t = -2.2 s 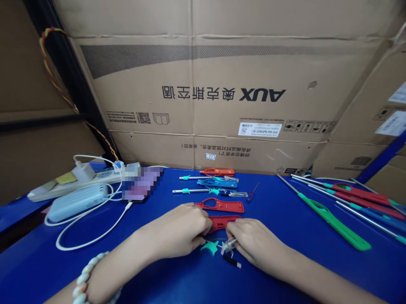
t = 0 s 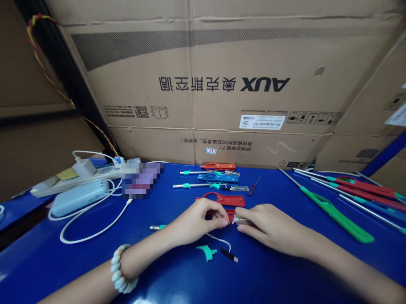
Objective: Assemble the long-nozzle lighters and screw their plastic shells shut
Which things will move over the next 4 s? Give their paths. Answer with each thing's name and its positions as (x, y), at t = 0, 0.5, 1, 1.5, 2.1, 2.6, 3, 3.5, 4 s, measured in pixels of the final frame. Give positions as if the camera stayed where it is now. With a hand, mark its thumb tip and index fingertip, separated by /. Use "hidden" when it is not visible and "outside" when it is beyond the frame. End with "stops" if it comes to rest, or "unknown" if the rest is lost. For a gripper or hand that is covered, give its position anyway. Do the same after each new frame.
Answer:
metal nozzle tube with teal collar and wired igniter: (159, 227) (161, 227) (162, 227) (168, 228) (170, 229) (163, 227) (170, 228) stops
clear lighter gas tank: (240, 220) (239, 224) (239, 225) (238, 227) (237, 231) (238, 225) (238, 225) (238, 228) (236, 231)
left hand: (229, 223)/(230, 228) (230, 225)/(230, 230) (230, 226)/(230, 231) (230, 226)/(229, 234) (227, 229)/(227, 237) (227, 225)/(227, 231) (230, 225)/(230, 234) (228, 227)/(229, 236) (228, 230)/(228, 238)
right hand: (238, 226)/(242, 228) (237, 229)/(239, 231) (237, 231)/(238, 232) (237, 232)/(239, 232) (236, 235)/(240, 236) (236, 230)/(240, 232) (237, 230)/(240, 233) (236, 233)/(239, 235) (235, 236)/(240, 238)

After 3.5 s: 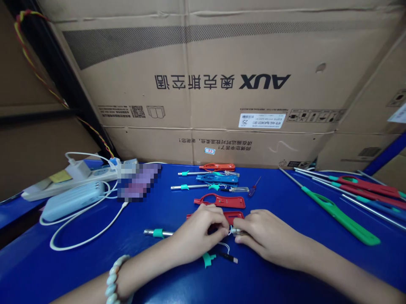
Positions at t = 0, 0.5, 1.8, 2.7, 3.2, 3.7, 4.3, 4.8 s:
metal nozzle tube with teal collar and wired igniter: (166, 233) (166, 233) (194, 233) (193, 221) (193, 222) (192, 221) (194, 224) (149, 222)
clear lighter gas tank: (238, 231) (237, 234) (239, 225) (232, 217) (232, 220) (232, 222) stops
left hand: (228, 230)/(228, 240) (227, 233)/(228, 242) (192, 233)/(201, 235) (193, 219)/(203, 227) (193, 222)/(200, 225) (194, 221)/(202, 224) (195, 224)/(199, 231) (199, 225)/(209, 224)
right hand: (236, 237)/(239, 238) (236, 239)/(241, 241) (237, 232)/(236, 222) (233, 221)/(234, 221) (235, 223)/(237, 225) (236, 225)/(238, 228) (235, 228)/(238, 230) (235, 229)/(235, 226)

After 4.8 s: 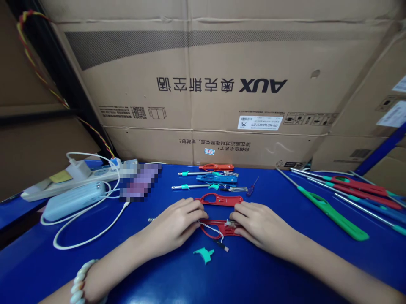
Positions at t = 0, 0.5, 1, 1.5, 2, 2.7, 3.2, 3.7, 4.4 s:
metal nozzle tube with teal collar and wired igniter: (152, 220) (170, 220) (173, 220) (175, 219) (172, 220) (172, 221) (172, 222) (172, 223) (167, 227)
left hand: (200, 223)/(210, 222) (210, 228)/(219, 230) (207, 230)/(219, 231) (207, 232)/(222, 228) (208, 227)/(220, 230) (208, 230)/(215, 236) (209, 228)/(215, 234) (205, 233)/(217, 229) (205, 232)/(218, 234)
right hand: (235, 227)/(234, 224) (237, 228)/(236, 228) (237, 226)/(235, 228) (235, 228)/(228, 229) (236, 228)/(224, 228) (238, 224)/(235, 229) (236, 225)/(239, 231) (234, 228)/(236, 231) (238, 230)/(225, 230)

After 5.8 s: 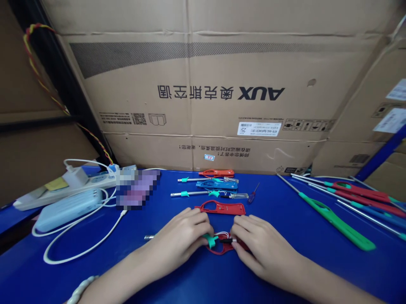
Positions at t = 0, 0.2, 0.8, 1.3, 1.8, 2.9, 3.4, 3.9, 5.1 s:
red lighter shell half (cover): (221, 208) (221, 208) (221, 208) (221, 208) (221, 208) (221, 208) (221, 208) (220, 208) (227, 218)
metal nozzle tube with teal collar and wired igniter: (150, 238) (154, 238) (152, 245) (148, 249) (151, 244) (168, 239) (173, 229) (170, 230) (191, 232)
teal plastic trigger: (211, 241) (214, 240) (219, 239) (218, 240) (217, 239) (221, 239) (220, 238) (219, 239) (217, 237)
left hand: (208, 238)/(213, 242) (213, 236)/(216, 240) (217, 235)/(222, 239) (213, 234)/(223, 236) (211, 232)/(220, 237) (218, 245)/(214, 248) (216, 244)/(215, 245) (217, 248)/(217, 244) (204, 216)/(211, 214)
right hand: (236, 240)/(235, 246) (237, 239)/(235, 245) (235, 238)/(233, 244) (232, 240)/(230, 244) (232, 240)/(231, 245) (233, 247)/(232, 253) (235, 242)/(231, 247) (240, 212)/(233, 204) (238, 224)/(235, 216)

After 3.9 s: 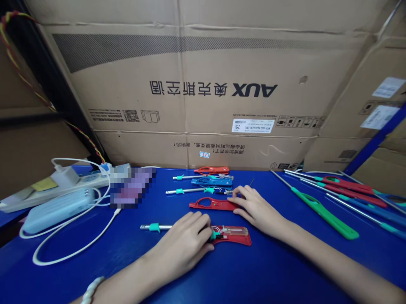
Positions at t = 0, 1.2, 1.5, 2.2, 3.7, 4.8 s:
red lighter shell half (base): (226, 236) (223, 238) (223, 238) (220, 239) (219, 226) (228, 216)
red lighter shell half (cover): (215, 204) (221, 214) (221, 227) (220, 233) (219, 222) (228, 212)
metal nozzle tube with teal collar and wired igniter: (165, 227) (185, 228) hidden hidden (149, 220) (192, 204)
left hand: (212, 243)/(211, 240) (198, 212)/(205, 211) (197, 227)/(207, 224) (194, 230)/(204, 228) (200, 222)/(199, 224) (183, 205)/(185, 196)
right hand: (235, 208)/(227, 200) (232, 219)/(229, 211) (232, 233)/(230, 225) (234, 240)/(230, 231) (230, 230)/(231, 230) (233, 217)/(235, 220)

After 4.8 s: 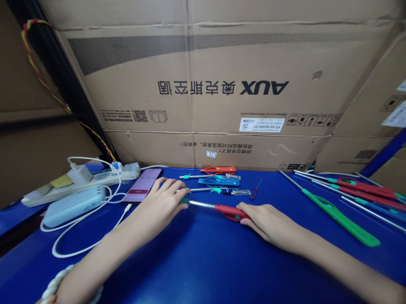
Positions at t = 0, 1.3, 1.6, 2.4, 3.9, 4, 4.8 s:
red lighter shell half (base): (236, 216) (223, 229) (223, 230) (221, 230) (220, 238) stops
red lighter shell half (cover): (236, 213) (223, 225) (223, 226) (221, 227) (219, 232) stops
metal nozzle tube with teal collar and wired igniter: (199, 203) (162, 220) (164, 218) (161, 216) (148, 240) stops
left hand: (191, 204)/(192, 195) (204, 226)/(203, 226) (204, 225)/(203, 224) (207, 227)/(204, 227) (214, 241)/(231, 236) (214, 241)/(231, 236) (213, 242)/(235, 235)
right hand: (241, 218)/(243, 221) (241, 230)/(228, 222) (239, 232)/(228, 223) (241, 233)/(226, 222) (247, 212)/(245, 215) (246, 212)/(246, 217) (241, 225)/(235, 235)

